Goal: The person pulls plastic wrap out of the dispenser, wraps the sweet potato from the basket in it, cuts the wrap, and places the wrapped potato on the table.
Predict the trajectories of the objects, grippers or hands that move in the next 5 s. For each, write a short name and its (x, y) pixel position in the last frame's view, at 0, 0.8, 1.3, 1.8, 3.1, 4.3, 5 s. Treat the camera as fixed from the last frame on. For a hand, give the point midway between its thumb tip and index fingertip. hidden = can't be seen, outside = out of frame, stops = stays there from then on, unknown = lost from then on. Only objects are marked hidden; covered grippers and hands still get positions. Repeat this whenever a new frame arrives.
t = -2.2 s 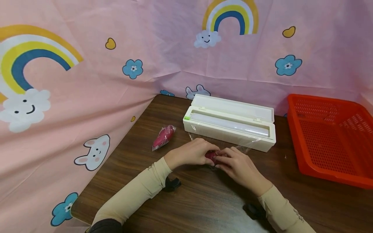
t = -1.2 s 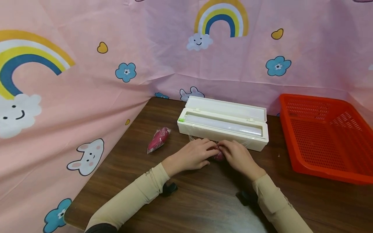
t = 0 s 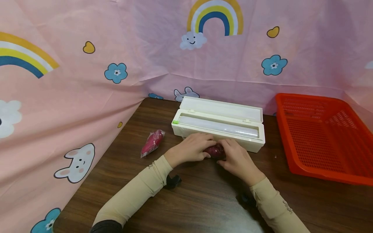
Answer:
green slide cutter: (175, 122) (175, 122) (175, 122) (175, 122) (178, 122) (192, 126) (181, 124)
left hand: (207, 150) (207, 150) (205, 141) (172, 121) (173, 123) (187, 126) (176, 124)
right hand: (212, 152) (211, 151) (231, 138) (245, 134) (246, 141) stops

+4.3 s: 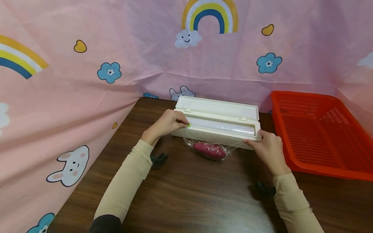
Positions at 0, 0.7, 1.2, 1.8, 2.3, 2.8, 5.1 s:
green slide cutter: (188, 126) (177, 123) (181, 124) (185, 125) (187, 125) hidden hidden
left hand: (183, 125) (172, 124) (176, 125) (179, 125) (183, 125) unknown

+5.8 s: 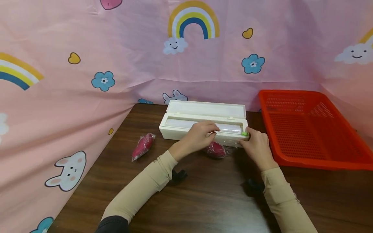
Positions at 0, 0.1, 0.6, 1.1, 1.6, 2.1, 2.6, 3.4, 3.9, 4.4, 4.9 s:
purple sweet potato in plastic wrap: (215, 150) (215, 150) (215, 151) (215, 150) (209, 153) (209, 152) (212, 155) (210, 156) (211, 157) (186, 152) (154, 140)
left hand: (212, 133) (210, 141) (206, 150) (208, 149) (207, 151) (206, 151) (208, 156) (208, 158) (208, 158) (180, 157) (152, 146)
right hand: (234, 137) (235, 137) (239, 140) (229, 146) (210, 159) (204, 159) (210, 150) (207, 156) (208, 155) (207, 150) (208, 150)

